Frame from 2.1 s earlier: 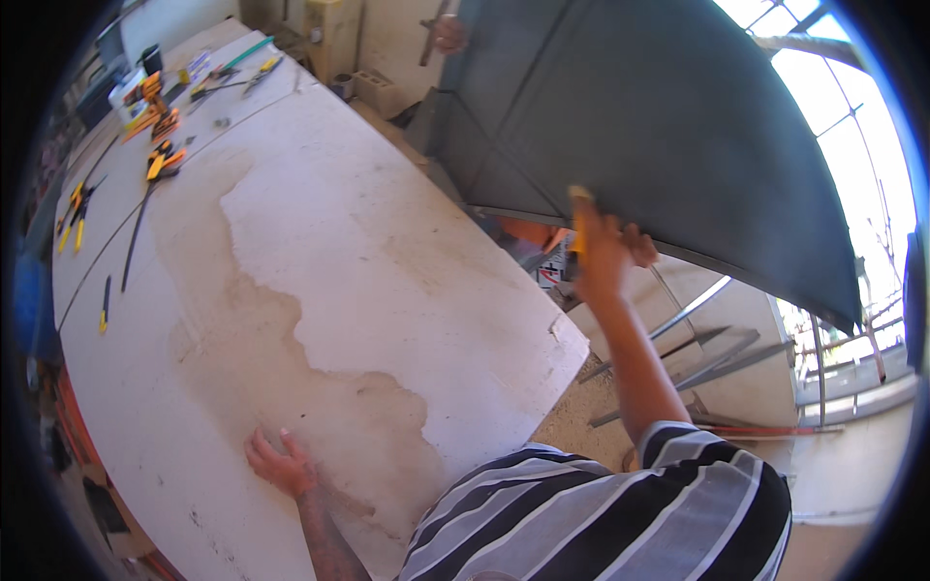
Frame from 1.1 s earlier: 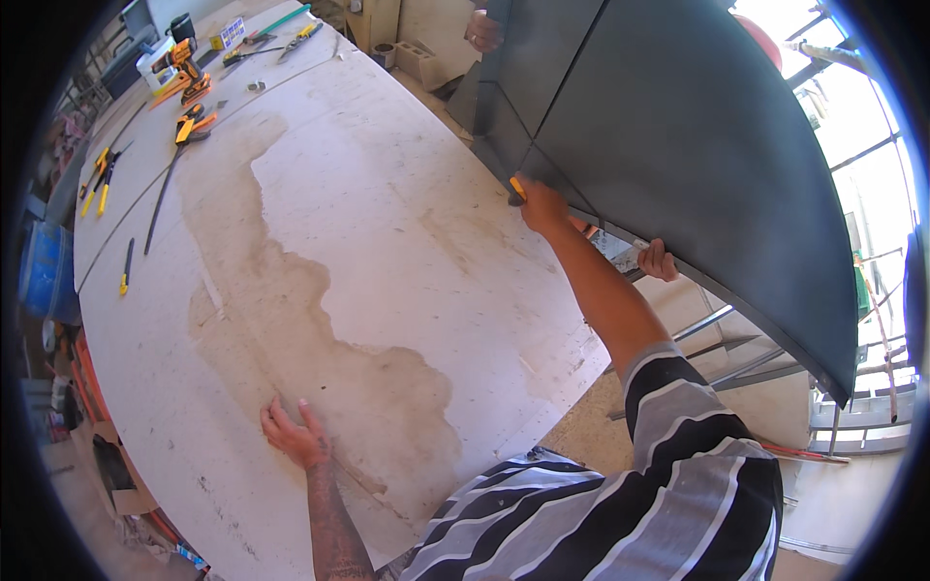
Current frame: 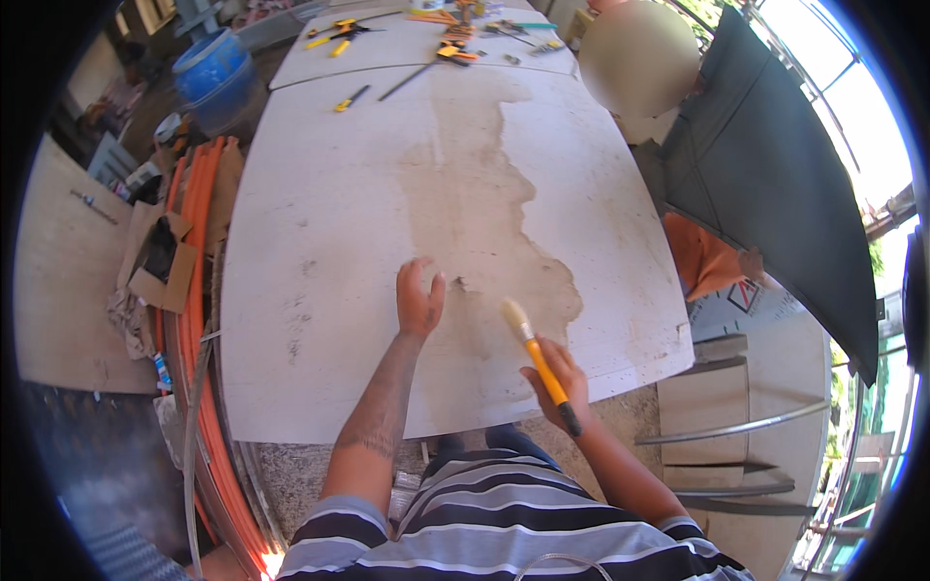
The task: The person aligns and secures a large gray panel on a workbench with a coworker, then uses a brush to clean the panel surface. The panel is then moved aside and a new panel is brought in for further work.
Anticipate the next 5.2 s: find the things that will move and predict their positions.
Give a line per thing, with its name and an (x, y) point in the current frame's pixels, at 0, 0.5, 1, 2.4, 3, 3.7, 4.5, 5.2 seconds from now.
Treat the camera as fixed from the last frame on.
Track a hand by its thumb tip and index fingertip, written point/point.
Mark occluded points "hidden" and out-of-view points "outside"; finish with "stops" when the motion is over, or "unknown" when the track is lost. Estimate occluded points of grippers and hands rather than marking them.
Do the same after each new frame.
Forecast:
yellow-handled paintbrush: (539, 363) (829, 432) (441, 354) (205, 441) (223, 366) (244, 345) (227, 341) (434, 220)
left hand: (440, 278)/(429, 262) (341, 419)/(333, 407) (374, 425)/(364, 414) (204, 417)/(196, 403) (234, 361)/(229, 361) (236, 347)/(233, 342) (214, 344)/(207, 341) (420, 218)/(420, 211)
right hand: (526, 370)/(537, 337) (778, 386)/(821, 313) (442, 370)/(441, 337) (576, 447)/(578, 430) (571, 462)/(575, 445) (575, 471)/(581, 464) (598, 416)/(595, 414) (537, 470)/(542, 467)

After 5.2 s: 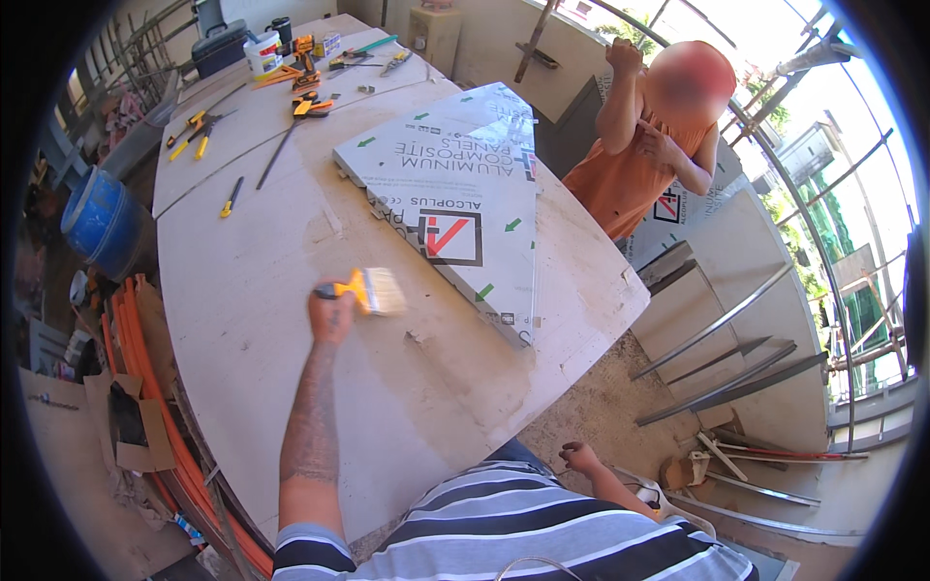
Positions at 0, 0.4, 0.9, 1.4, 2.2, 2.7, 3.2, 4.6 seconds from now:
yellow-handled paintbrush: (359, 290) (172, 431) (363, 317) (169, 463) (254, 422) (349, 423) outside (260, 271)
left hand: (346, 294)/(343, 288) (159, 423)/(155, 423) (346, 326)/(340, 323) (178, 455)/(171, 454) (259, 437)/(252, 435) (348, 444)/(338, 439) outside/(252, 580) (250, 264)/(247, 264)
right hand: (560, 454)/(562, 448) (565, 447)/(569, 439) (560, 390)/(558, 384) (557, 386)/(560, 386) (543, 385)/(576, 375) (547, 378)/(577, 369) (545, 376)/(575, 370) (540, 394)/(578, 386)

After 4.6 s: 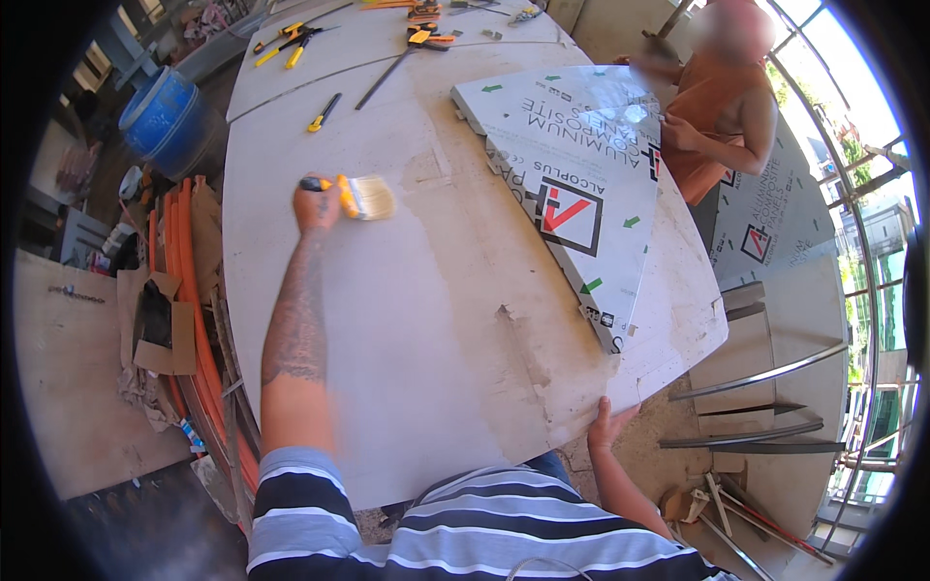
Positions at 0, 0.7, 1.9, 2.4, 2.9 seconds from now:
yellow-handled paintbrush: (347, 195) (296, 236) (201, 197) (426, 118) (254, 154)
left hand: (337, 185)/(333, 184) (286, 244)/(279, 233) (210, 198)/(204, 193) (417, 117)/(410, 116) (258, 157)/(252, 151)
right hand: (606, 399)/(640, 400) (618, 391)/(651, 390) (626, 392)/(658, 392) (630, 396)/(661, 394) (631, 398)/(662, 398)

